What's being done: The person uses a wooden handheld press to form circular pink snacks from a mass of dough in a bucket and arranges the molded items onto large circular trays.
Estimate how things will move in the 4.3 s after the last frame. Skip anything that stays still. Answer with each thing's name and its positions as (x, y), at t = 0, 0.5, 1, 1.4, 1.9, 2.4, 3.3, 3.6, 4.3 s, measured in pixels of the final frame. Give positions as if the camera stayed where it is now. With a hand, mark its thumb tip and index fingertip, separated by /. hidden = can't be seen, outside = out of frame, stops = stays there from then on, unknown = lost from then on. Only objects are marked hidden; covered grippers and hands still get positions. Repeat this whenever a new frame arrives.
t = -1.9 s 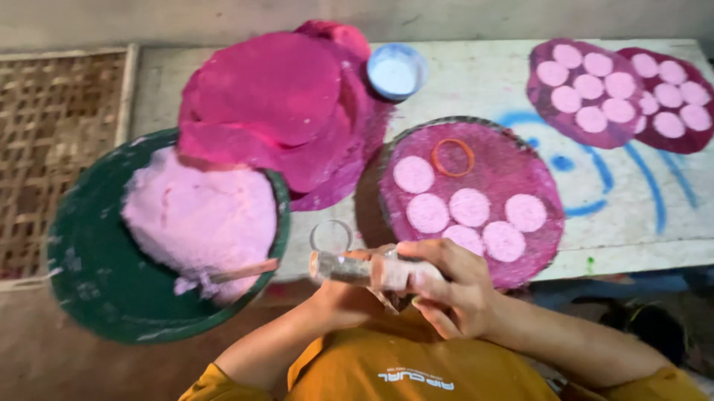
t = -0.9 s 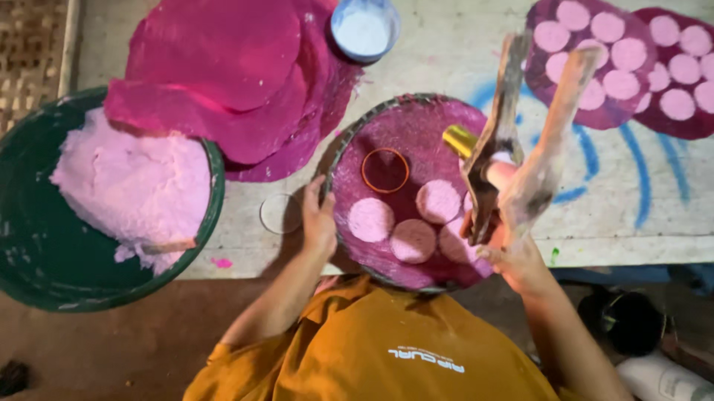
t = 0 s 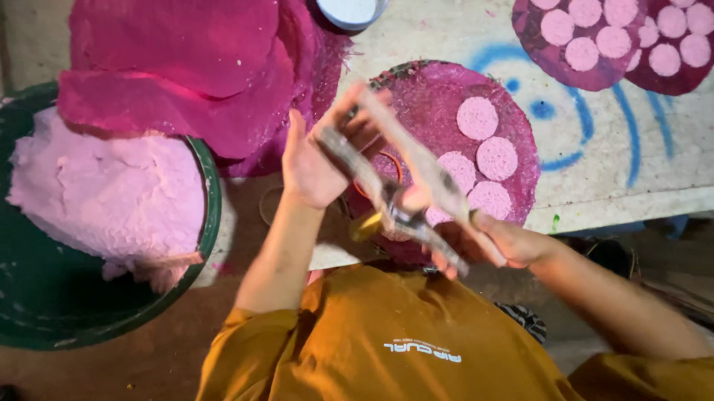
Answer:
wooden dough press with brass nozzle: (415, 198) (396, 145) (395, 149) (373, 136) (382, 132) (411, 136) (570, 169) (462, 153) (433, 126)
orange ring mold: (379, 174) (379, 174) (379, 174) (379, 174) (379, 174) (379, 174) (411, 143) (413, 152) (413, 152)
left hand: (292, 119)/(363, 97) (286, 88)/(304, 84) (298, 93)/(314, 97) (272, 72)/(293, 79) (290, 70)/(309, 77) (334, 127)/(345, 101) (419, 166)/(415, 90) (365, 64)/(422, 68) (338, 79)/(363, 92)
right hand: (482, 211)/(435, 243) (455, 145)/(452, 196) (439, 154)/(458, 194) (420, 153)/(433, 188) (433, 144)/(444, 182) (466, 170)/(440, 184) (597, 214)/(537, 198) (510, 158)/(490, 193) (467, 129)/(486, 154)

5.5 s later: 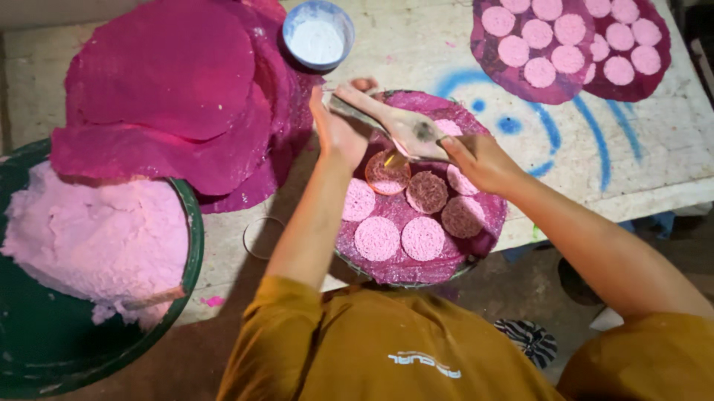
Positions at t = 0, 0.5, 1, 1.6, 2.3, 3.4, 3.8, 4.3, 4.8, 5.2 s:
wooden dough press with brass nozzle: (411, 134) (452, 112) (515, 179) (552, 200) (565, 203) (307, 399) (70, 348) outside outside outside
orange ring mold: (387, 172) (387, 172) (389, 172) (393, 170) (404, 122) (357, 110) stops
wooden-handled spatula: (156, 297) (156, 297) (156, 297) (156, 297) (156, 297) (156, 297) (156, 297) (156, 297) (84, 262) (60, 193)
left hand: (320, 89)/(361, 98) (363, 160)/(362, 138) (396, 192)/(373, 139) (407, 188)/(379, 138) (398, 164)/(414, 134) (295, 371)/(308, 347) (70, 341)/(94, 329) outside outside outside
right hand: (445, 138)/(456, 163) (483, 138)/(475, 166) (534, 212)/(489, 213) (566, 236)/(522, 224) (572, 240)/(535, 234) outside/(331, 371) (126, 399)/(168, 347) (103, 227)/(78, 209) (122, 249)/(132, 234) (43, 214)/(37, 200)

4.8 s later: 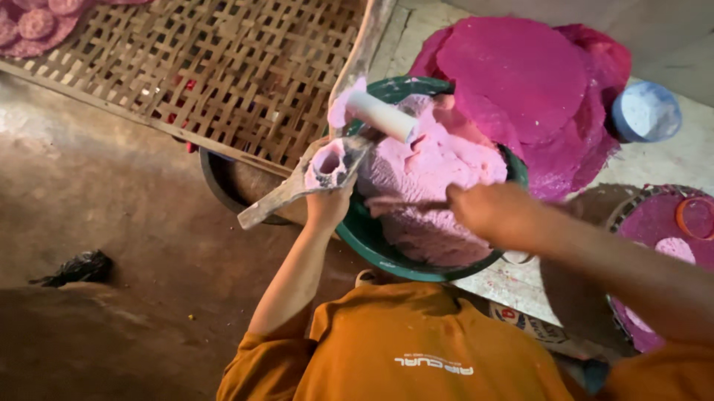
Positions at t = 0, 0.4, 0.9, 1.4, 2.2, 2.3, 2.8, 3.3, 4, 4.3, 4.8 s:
wooden dough press with brass nozzle: (335, 154) (332, 153) (333, 151) (374, 158) (387, 143) (384, 139) (390, 131) (397, 194) (382, 173) (400, 174) (386, 145)
wooden-handled spatula: (430, 205) (500, 159) (432, 230) (490, 198) (448, 177) (429, 196) (440, 203) (538, 210) (539, 183) (526, 194) (436, 182)
left hand: (354, 168)/(346, 147) (354, 168)/(342, 144) (357, 162)/(348, 142) (386, 177)/(375, 124) (397, 164)/(374, 110) (393, 159)/(370, 102) (403, 157)/(384, 102) (406, 205)/(408, 191) (387, 185)/(392, 171) (409, 184)/(423, 162) (397, 160)/(380, 114)
right hand: (460, 212)/(459, 203) (430, 156)/(425, 143) (385, 209)/(386, 210) (502, 207)/(485, 198) (463, 208)/(453, 172) (445, 222)/(439, 191) (459, 221)/(456, 198) (447, 215)/(442, 202) (527, 198)/(504, 181) (448, 203)/(442, 191) (448, 206)/(439, 170)

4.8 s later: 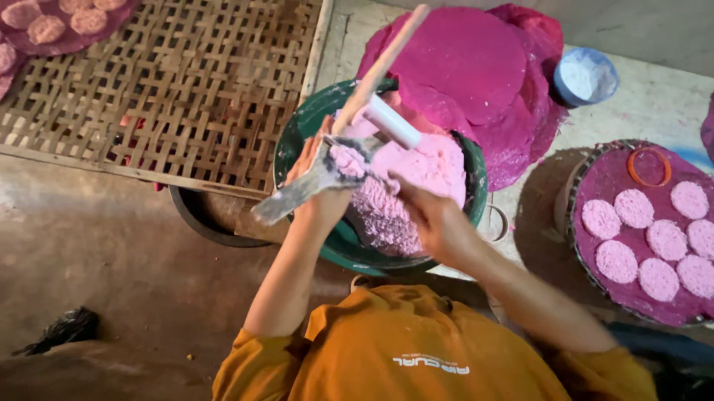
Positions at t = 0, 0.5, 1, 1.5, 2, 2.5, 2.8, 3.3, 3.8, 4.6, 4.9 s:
wooden dough press with brass nozzle: (340, 156) (337, 143) (332, 159) (358, 146) (295, 137) (530, 240) (604, 314) (676, 292) outside outside (695, 245)
orange ring mold: (649, 167) (649, 167) (649, 167) (649, 167) (649, 167) (649, 167) (649, 167) (649, 167) (577, 179) (552, 197) (562, 194)
round tray with magenta mesh liner: (653, 232) (653, 232) (653, 232) (653, 232) (653, 232) (653, 232) (653, 232) (653, 232) (620, 243) (610, 209) (610, 209)
wooden-handled spatula: (393, 185) (392, 204) (444, 130) (416, 158) (415, 183) (387, 226) (372, 252) stops
left hand: (354, 169)/(329, 128) (339, 151)/(328, 128) (340, 197)/(346, 172) (387, 182)/(386, 174) (335, 164)/(327, 140) (485, 286)/(501, 243) (581, 322)/(586, 297) (658, 298)/(673, 280) (522, 188)/(522, 173) (553, 221)/(562, 160) (582, 209)/(574, 144)
right hand: (408, 205)/(394, 172) (412, 216)/(404, 193) (457, 145)/(450, 126) (423, 175)/(419, 155) (426, 199)/(414, 179) (679, 225)/(636, 148) (663, 333)/(697, 338) outside/(653, 319) outside outside/(684, 269) (689, 282)/(652, 260)

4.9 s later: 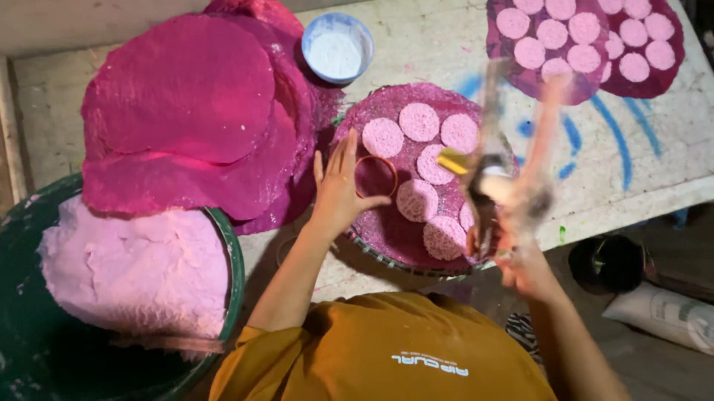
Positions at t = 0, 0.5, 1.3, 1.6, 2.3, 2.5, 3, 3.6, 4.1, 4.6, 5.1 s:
wooden dough press with brass nozzle: (502, 195) (414, 170) (388, 147) (373, 146) (390, 146) (392, 147) (494, 174) (524, 195) (495, 194) (414, 210) (401, 215)
orange ring mold: (375, 177) (371, 182) (371, 182) (371, 182) (371, 182) (371, 182) (373, 175) (377, 224) (386, 226) (387, 237) (387, 237)
left hand: (388, 196)/(351, 127) (318, 121)/(335, 105) (297, 111)/(311, 108) (275, 96)/(297, 98) (301, 91)/(321, 93) (296, 76)/(332, 67) (384, 200)/(353, 134) (389, 252)/(356, 189) (398, 237)/(356, 182) (291, 171)/(322, 180) (282, 190)/(310, 196)
right hand: (495, 247)/(476, 218) (470, 172)/(454, 209) (429, 156)/(444, 189) (412, 159)/(419, 184) (431, 159)/(439, 188) (431, 163)/(434, 189) (529, 217)/(477, 199) (557, 244)/(501, 214) (537, 235)/(481, 217) (454, 198)/(468, 234) (438, 214)/(455, 233)

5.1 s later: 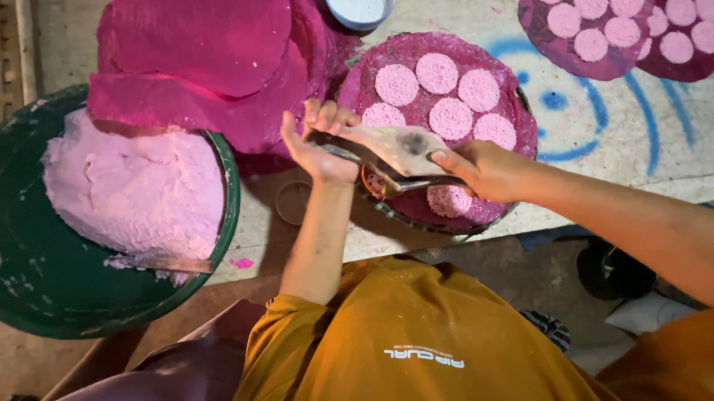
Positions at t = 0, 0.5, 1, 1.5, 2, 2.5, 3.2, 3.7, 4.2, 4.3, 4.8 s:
wooden dough press with brass nozzle: (399, 154) (392, 145) (396, 145) (401, 146) (452, 121) (479, 137) (504, 146) (506, 146) (491, 115) (477, 114) (473, 107)
left hand: (282, 113)/(309, 122) (276, 98)/(304, 114) (293, 100)/(314, 117) (299, 103)/(349, 106) (375, 204)/(364, 191) (374, 201)/(367, 199) (360, 199)/(368, 171) (394, 209)/(360, 152) (333, 217)/(304, 179) (350, 210)/(339, 177) (347, 207)/(336, 174)
right hand: (438, 155)/(454, 183) (426, 156)/(430, 162) (435, 153)/(440, 163) (440, 154)/(439, 159) (485, 154)/(460, 166) (511, 179)/(473, 184) (528, 186)/(483, 193) (533, 184)/(485, 188) (517, 158)/(472, 165) (507, 155)/(464, 162) (494, 143)/(456, 154)

